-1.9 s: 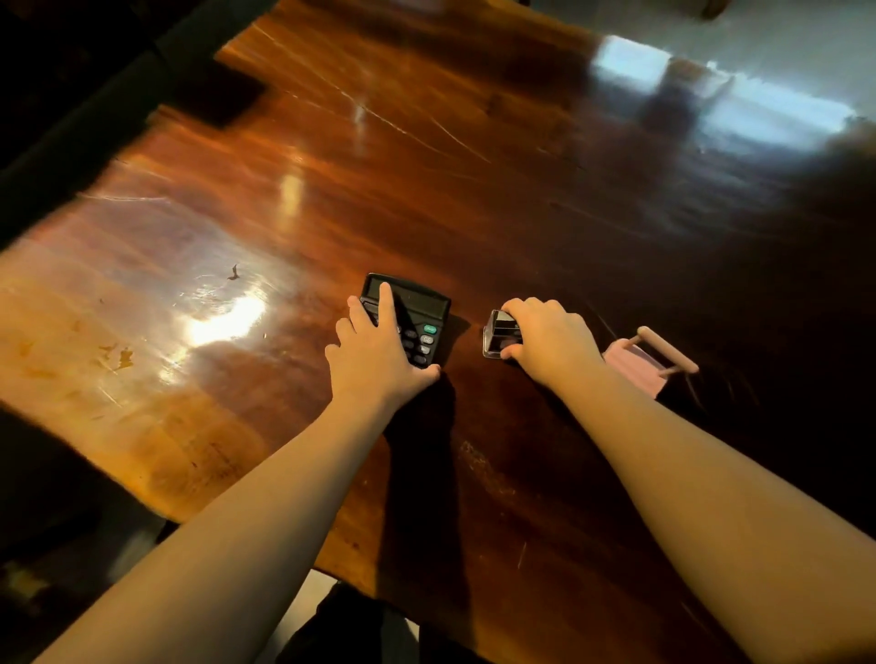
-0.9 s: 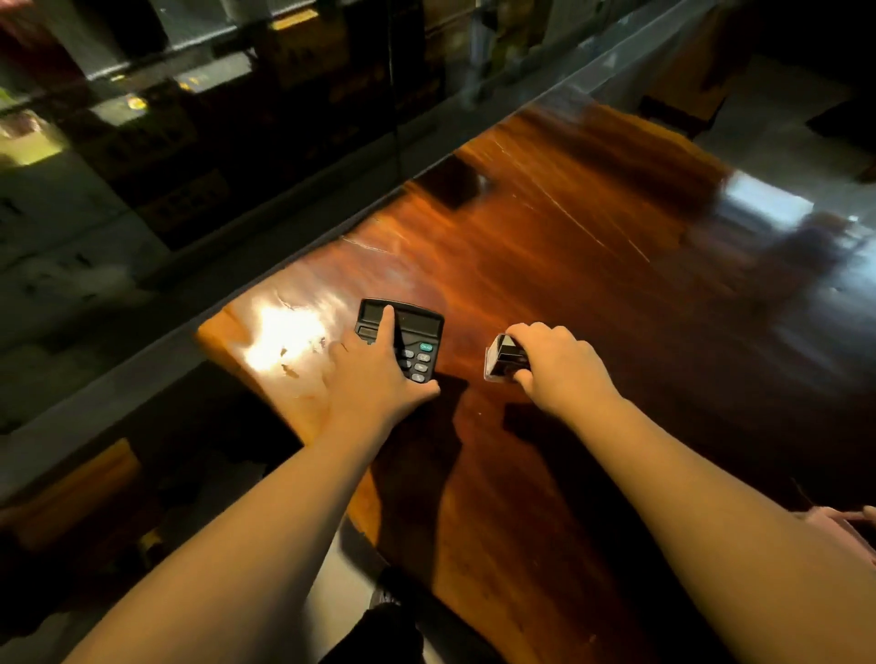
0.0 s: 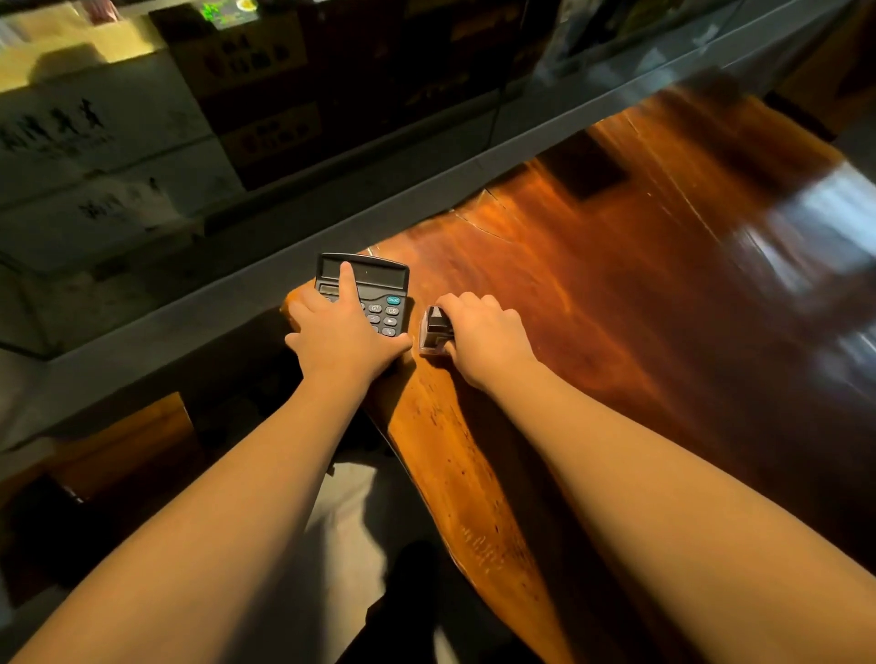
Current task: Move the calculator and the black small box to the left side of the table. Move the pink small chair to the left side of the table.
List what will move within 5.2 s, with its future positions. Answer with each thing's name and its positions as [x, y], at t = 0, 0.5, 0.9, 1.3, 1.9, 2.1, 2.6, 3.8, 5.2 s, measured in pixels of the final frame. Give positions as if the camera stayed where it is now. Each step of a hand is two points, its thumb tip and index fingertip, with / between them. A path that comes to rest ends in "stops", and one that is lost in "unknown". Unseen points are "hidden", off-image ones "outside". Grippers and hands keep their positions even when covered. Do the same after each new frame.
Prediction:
small pink chair: outside outside outside outside outside outside [858, 511] [544, 335] hidden
left hand: [414, 330]/[340, 263] [422, 326]/[370, 270] [577, 423]/[575, 363] [795, 554]/[798, 497] outside outside [731, 538]/[722, 478] [469, 423]/[453, 363] outside
right hand: [448, 339]/[440, 299] [455, 350]/[465, 287] [640, 436]/[655, 383] outside outside outside [828, 555]/outside [534, 384]/[559, 287] outside

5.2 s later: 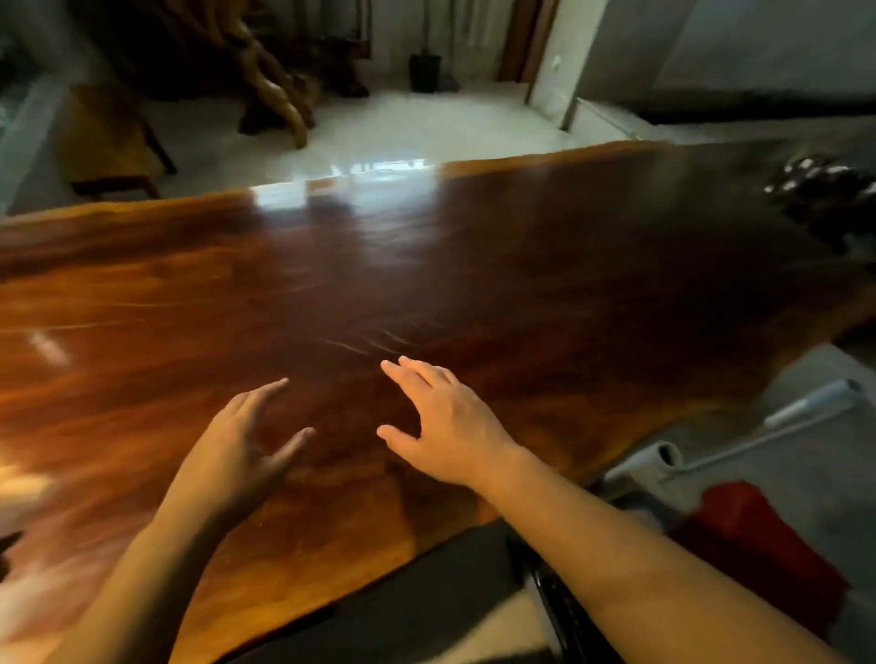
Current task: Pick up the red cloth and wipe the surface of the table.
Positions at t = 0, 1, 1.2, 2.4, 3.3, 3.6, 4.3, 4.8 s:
red cloth: [760, 555] [760, 555] [760, 555] [807, 537] [438, 461] [390, 451] [380, 427] [380, 424]
left hand: [313, 435]/[284, 378] [818, 533]/[810, 479] [794, 543]/[796, 497] [757, 482]/[775, 475] [390, 434]/[395, 426] [343, 425]/[348, 420] [337, 411]/[315, 393] [279, 524]/[194, 516]
right hand: [378, 421]/[385, 353] [857, 579]/outside [838, 596]/[861, 570] [858, 532]/[867, 523] [477, 421]/[471, 411] [418, 405]/[408, 397] [393, 378]/[386, 357] [340, 431]/[345, 393]

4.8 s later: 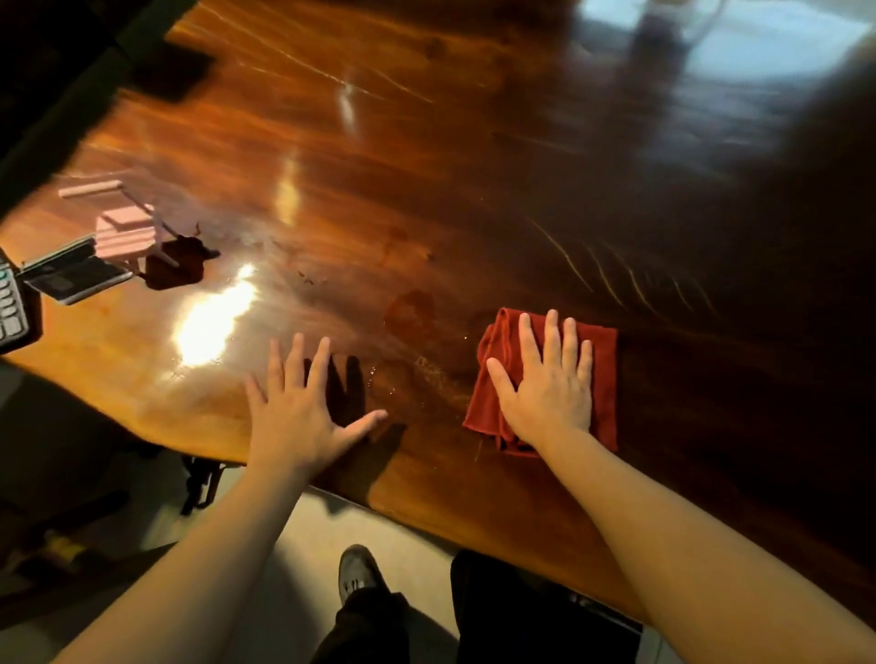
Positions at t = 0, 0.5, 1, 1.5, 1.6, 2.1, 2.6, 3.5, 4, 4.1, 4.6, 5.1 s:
red cloth: [543, 382] [502, 347] [412, 396] [512, 480] [541, 472] [536, 340] [426, 374] [579, 420] [486, 328] [461, 335] [437, 428] [446, 439]
left hand: [381, 409]/[324, 340] [372, 443]/[318, 366] [365, 442]/[315, 366] [364, 436]/[317, 368] [364, 437]/[316, 367] [366, 437]/[317, 366] [360, 429]/[314, 365] [348, 416]/[313, 363] [348, 415]/[314, 363] [347, 415]/[315, 363] [351, 415]/[315, 364] [350, 403]/[299, 355]
right hand: [496, 359]/[530, 318] [438, 326]/[472, 283] [343, 407]/[356, 348] [455, 473]/[469, 416] [486, 457]/[503, 403] [478, 318]/[511, 279] [357, 383]/[371, 326] [512, 405]/[539, 353] [417, 319]/[450, 273] [391, 330]/[418, 282] [374, 448]/[369, 388] [391, 456]/[379, 392]

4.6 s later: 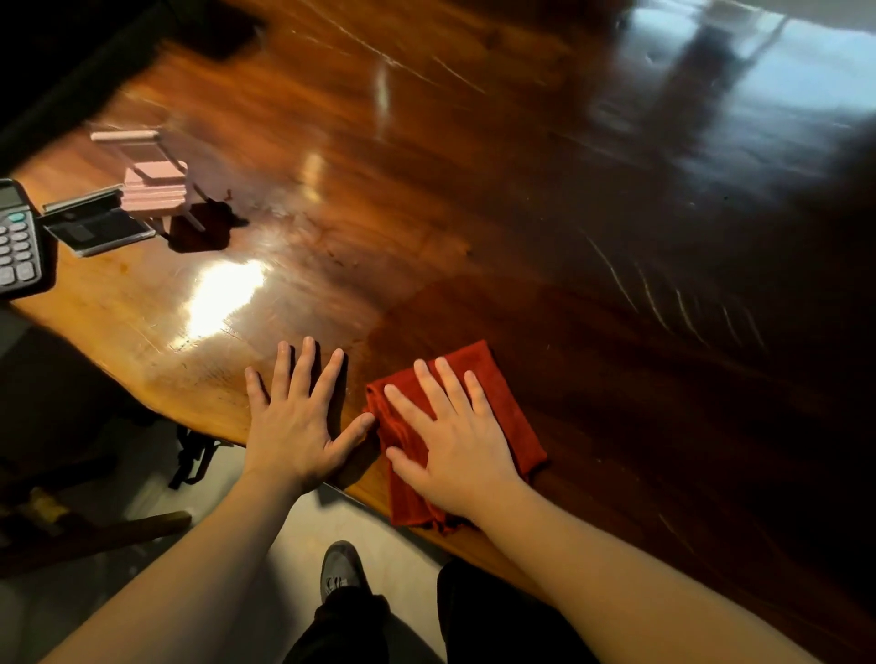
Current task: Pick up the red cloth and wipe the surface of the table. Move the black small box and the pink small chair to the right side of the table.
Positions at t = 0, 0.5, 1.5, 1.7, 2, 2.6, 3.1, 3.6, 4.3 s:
small black box with clear edges: [97, 222] [97, 222] [97, 222] [97, 222] [108, 220] [134, 207] [340, 184] [522, 242] [615, 305]
small pink chair: [152, 185] [152, 185] [152, 185] [152, 185] [151, 183] [190, 175] [434, 187] [625, 268] [705, 329]
red cloth: [452, 433] [460, 446] [457, 454] stops
left hand: [369, 409]/[336, 350] [370, 396]/[321, 338] [78, 231]/[31, 189] [84, 216]/[35, 156] [112, 228]/[95, 168] [117, 211]/[123, 177] [333, 191]/[349, 156] [521, 246]/[549, 216] [617, 309]/[650, 282]
right hand: [390, 446]/[392, 382] [410, 458]/[403, 388] [159, 253]/[155, 172] [139, 227]/[108, 128] [171, 224]/[95, 116] [204, 214]/[148, 101] [431, 231]/[441, 109] [613, 307]/[676, 201] [683, 370]/[748, 274]

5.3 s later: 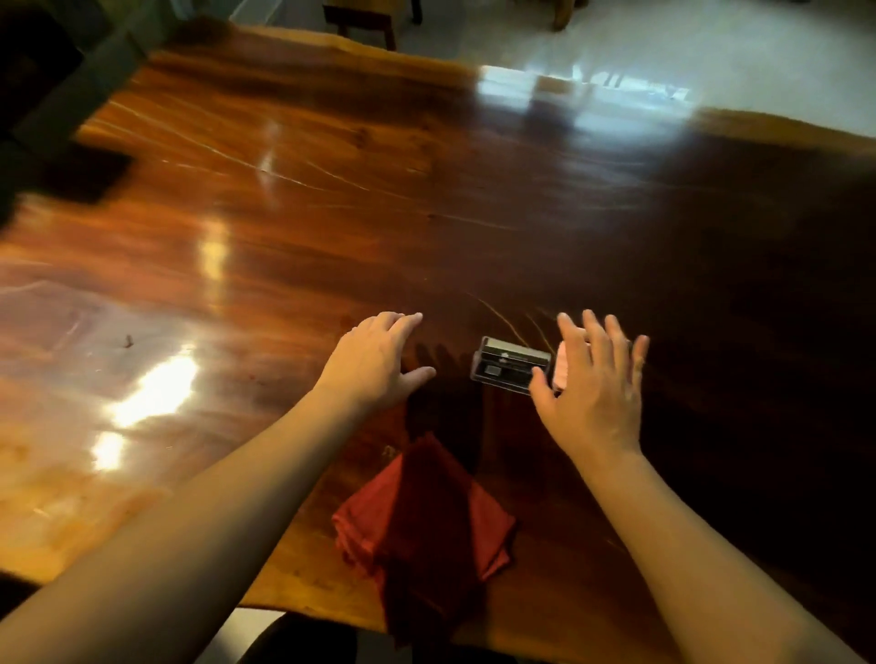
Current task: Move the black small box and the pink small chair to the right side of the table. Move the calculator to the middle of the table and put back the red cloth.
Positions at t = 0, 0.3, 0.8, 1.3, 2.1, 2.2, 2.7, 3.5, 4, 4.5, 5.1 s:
black calculator: outside outside outside outside outside [40, 372] [344, 307] [423, 333] [424, 343] stops
left hand: [433, 370]/[418, 310] [290, 366]/[265, 310] outside outside [7, 409]/outside [74, 391]/outside [392, 346]/[325, 269] [469, 370]/[421, 301] [464, 363]/[409, 301] [426, 446]/[422, 379] [425, 472]/[428, 442]
right hand: [540, 373]/[569, 318] [420, 374]/[436, 311] [122, 411]/[124, 345] outside [72, 431]/[65, 375] [135, 419]/[127, 362] [408, 406]/[424, 344] [496, 431]/[523, 374] [479, 435]/[504, 376] [472, 471]/[489, 403] [469, 524]/[490, 487]

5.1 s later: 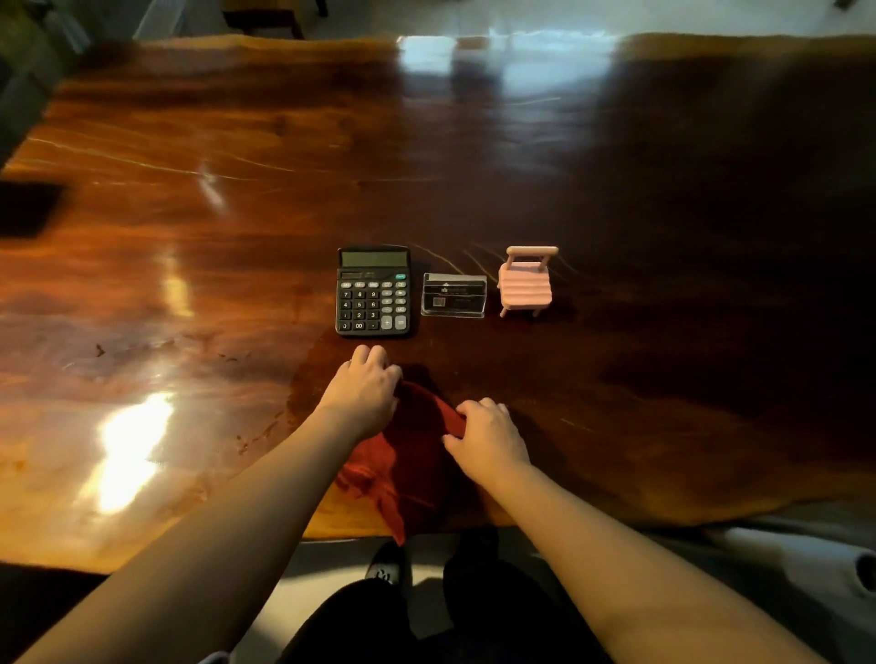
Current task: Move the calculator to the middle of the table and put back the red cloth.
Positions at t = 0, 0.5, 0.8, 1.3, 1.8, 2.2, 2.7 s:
red cloth: [401, 455] [432, 425] [555, 468] outside outside outside outside
left hand: [398, 397]/[396, 374] [402, 384]/[414, 372] [531, 383]/[549, 381] outside outside outside outside
right hand: [444, 431]/[458, 400] [478, 442]/[485, 441] [635, 489]/[647, 492] outside outside outside outside

